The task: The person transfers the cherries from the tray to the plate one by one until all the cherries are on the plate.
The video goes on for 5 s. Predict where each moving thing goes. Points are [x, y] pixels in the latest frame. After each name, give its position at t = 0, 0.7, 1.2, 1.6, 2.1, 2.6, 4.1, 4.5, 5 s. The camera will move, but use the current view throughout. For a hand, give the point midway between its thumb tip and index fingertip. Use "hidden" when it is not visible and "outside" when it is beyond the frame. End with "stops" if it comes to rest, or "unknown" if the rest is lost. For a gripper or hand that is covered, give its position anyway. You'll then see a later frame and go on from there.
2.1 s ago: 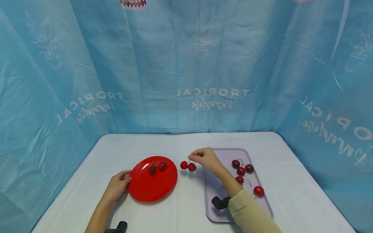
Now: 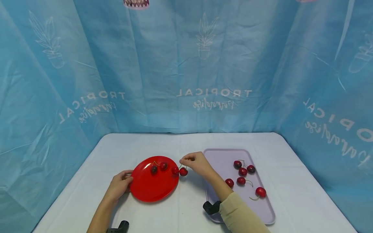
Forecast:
pair of red cherries joined at the stems: [180, 171] [175, 173] [172, 175] [167, 176] [162, 177] [155, 178] [141, 182] [144, 181] [145, 181]
right hand: [180, 162] [177, 163] [174, 165] [169, 166] [164, 168] [156, 169] [145, 173] [145, 173] [148, 175]

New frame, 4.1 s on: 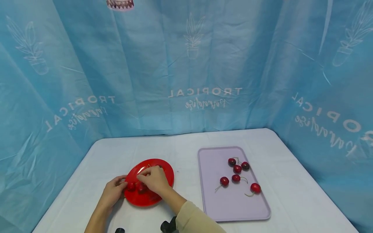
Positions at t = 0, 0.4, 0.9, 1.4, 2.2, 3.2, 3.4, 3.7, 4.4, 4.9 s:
right hand: [139, 177] [139, 177] [142, 178] [148, 177] [153, 177] [166, 174] [170, 174] [174, 175] [178, 177] [181, 178]

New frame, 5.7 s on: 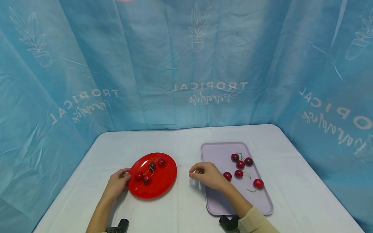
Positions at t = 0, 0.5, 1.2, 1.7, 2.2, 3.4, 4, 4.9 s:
right hand: [191, 175] [195, 174] [200, 174] [207, 174] [213, 173] [233, 171] [239, 173] [249, 180]

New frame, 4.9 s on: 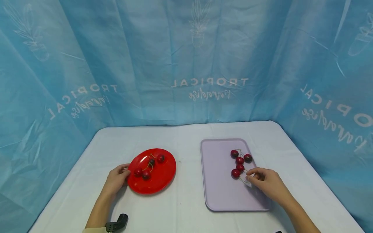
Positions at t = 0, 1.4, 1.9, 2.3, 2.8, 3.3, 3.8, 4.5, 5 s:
single red cherry with stem: [235, 173] [235, 173] [236, 173] [235, 171] [231, 168] [223, 161] [217, 155] [211, 153] [207, 154]
right hand: [248, 177] [246, 183] [246, 181] [245, 180] [241, 176] [234, 169] [227, 162] [221, 159] [216, 161]

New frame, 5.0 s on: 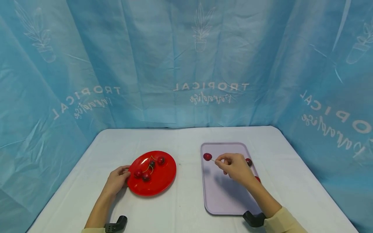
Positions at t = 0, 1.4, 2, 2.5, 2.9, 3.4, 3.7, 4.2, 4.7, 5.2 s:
single red cherry with stem: [207, 157] [190, 159] [183, 162] [178, 162] [175, 161] [170, 162] [166, 163] [162, 165] [158, 169] [156, 171]
right hand: [217, 163] [198, 165] [191, 166] [186, 166] [184, 165] [178, 165] [174, 166] [169, 169] [165, 171] [164, 174]

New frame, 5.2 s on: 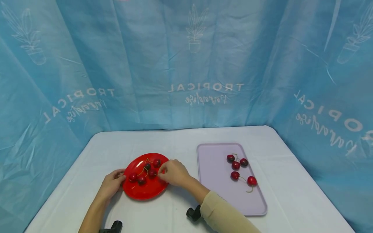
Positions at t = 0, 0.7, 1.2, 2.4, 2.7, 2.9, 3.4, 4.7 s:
right hand: [160, 176] [160, 176] [168, 173] [186, 167] [190, 166] [193, 166] [201, 164] [227, 166]

